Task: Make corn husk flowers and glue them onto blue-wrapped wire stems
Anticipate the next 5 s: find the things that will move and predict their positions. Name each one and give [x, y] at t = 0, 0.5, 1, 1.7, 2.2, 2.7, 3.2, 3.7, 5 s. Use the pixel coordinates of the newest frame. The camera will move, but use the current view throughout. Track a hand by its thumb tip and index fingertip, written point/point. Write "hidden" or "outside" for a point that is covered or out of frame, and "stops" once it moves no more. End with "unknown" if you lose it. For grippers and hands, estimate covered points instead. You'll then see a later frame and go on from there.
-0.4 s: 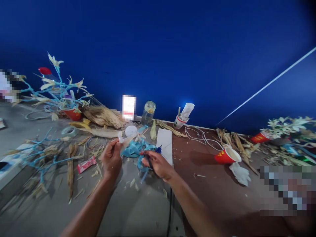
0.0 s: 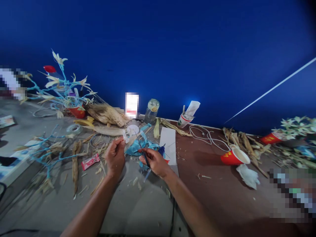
pale corn husk flower: [129, 139] [128, 140] [127, 140] [126, 139] [127, 140] [131, 138] [134, 139] [136, 141] [137, 140]
black-handled scissors: [145, 155] [145, 154] [146, 151] [141, 148] [141, 149] [144, 154] stops
left hand: [124, 143]/[125, 140] [122, 142]/[124, 139] [121, 141]/[122, 138] [121, 140]/[122, 138] [122, 141]/[123, 139] [126, 142]/[126, 140] [130, 142]/[131, 141] [132, 144]/[133, 143] [132, 144]/[132, 145]
right hand: [138, 158]/[137, 153] [139, 159]/[137, 154] [142, 155]/[142, 148] [140, 158]/[139, 146] [140, 151]/[137, 142] [130, 142]/[128, 144] [142, 141]/[140, 140] [140, 139]/[140, 141] [134, 144]/[136, 143]

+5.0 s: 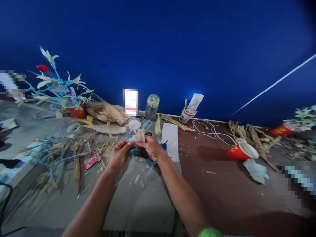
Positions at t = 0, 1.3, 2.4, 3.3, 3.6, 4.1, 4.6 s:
pale corn husk flower: [137, 138] [135, 139] [138, 142] stops
left hand: [132, 142]/[132, 143] [130, 144]/[131, 144] [135, 145]/[135, 144] [135, 147]/[137, 138] [137, 148]/[139, 141] [136, 145]/[137, 146] [136, 146]/[137, 144]
right hand: [134, 142]/[136, 141] [143, 137]/[144, 138] stops

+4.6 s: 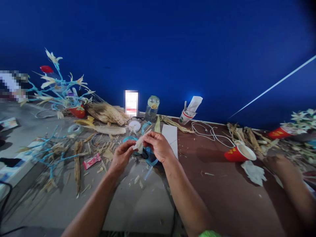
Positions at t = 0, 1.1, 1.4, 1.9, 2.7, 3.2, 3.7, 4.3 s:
left hand: [136, 147]/[137, 145] [140, 152]/[143, 145] [142, 153]/[141, 156] [141, 154]/[142, 155] [141, 151]/[141, 154] [140, 150]/[140, 152] [142, 151]/[140, 155] [138, 148]/[137, 150]

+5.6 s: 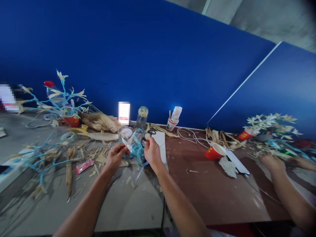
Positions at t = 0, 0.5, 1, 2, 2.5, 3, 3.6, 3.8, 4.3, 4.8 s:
pale corn husk flower: [129, 144] [128, 144] [129, 144] [127, 145] [129, 145] [131, 147] [133, 152] [132, 153] [133, 154] [127, 146]
black-handled scissors: [146, 138] [136, 145] [142, 142] [140, 138] [146, 146] [148, 143] [150, 144] [150, 145] [152, 147] [142, 142]
left hand: [128, 147]/[129, 150] [128, 148]/[129, 149] [128, 147]/[129, 149] [126, 147]/[127, 148] [129, 148]/[129, 150] [130, 149]/[131, 152] [131, 153]/[132, 155] [131, 154]/[133, 156] [130, 154]/[131, 157] [127, 147]/[126, 150]
right hand: [146, 143]/[144, 140] [134, 150]/[134, 147] [141, 146]/[137, 144] [141, 142]/[138, 139] [147, 152]/[144, 145] [149, 149]/[145, 147] [154, 153]/[150, 151] [156, 154]/[151, 152] [158, 154]/[153, 153] [144, 147]/[143, 143]

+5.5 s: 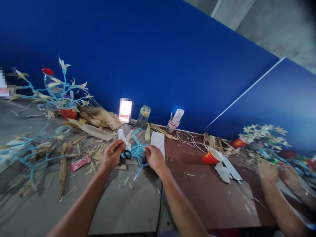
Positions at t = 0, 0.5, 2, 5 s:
blue hot glue gun: [148, 159] [150, 160] [154, 155] hidden
right hand: [146, 151]/[143, 150] [152, 170]/[154, 161] [144, 164]/[140, 163] unknown

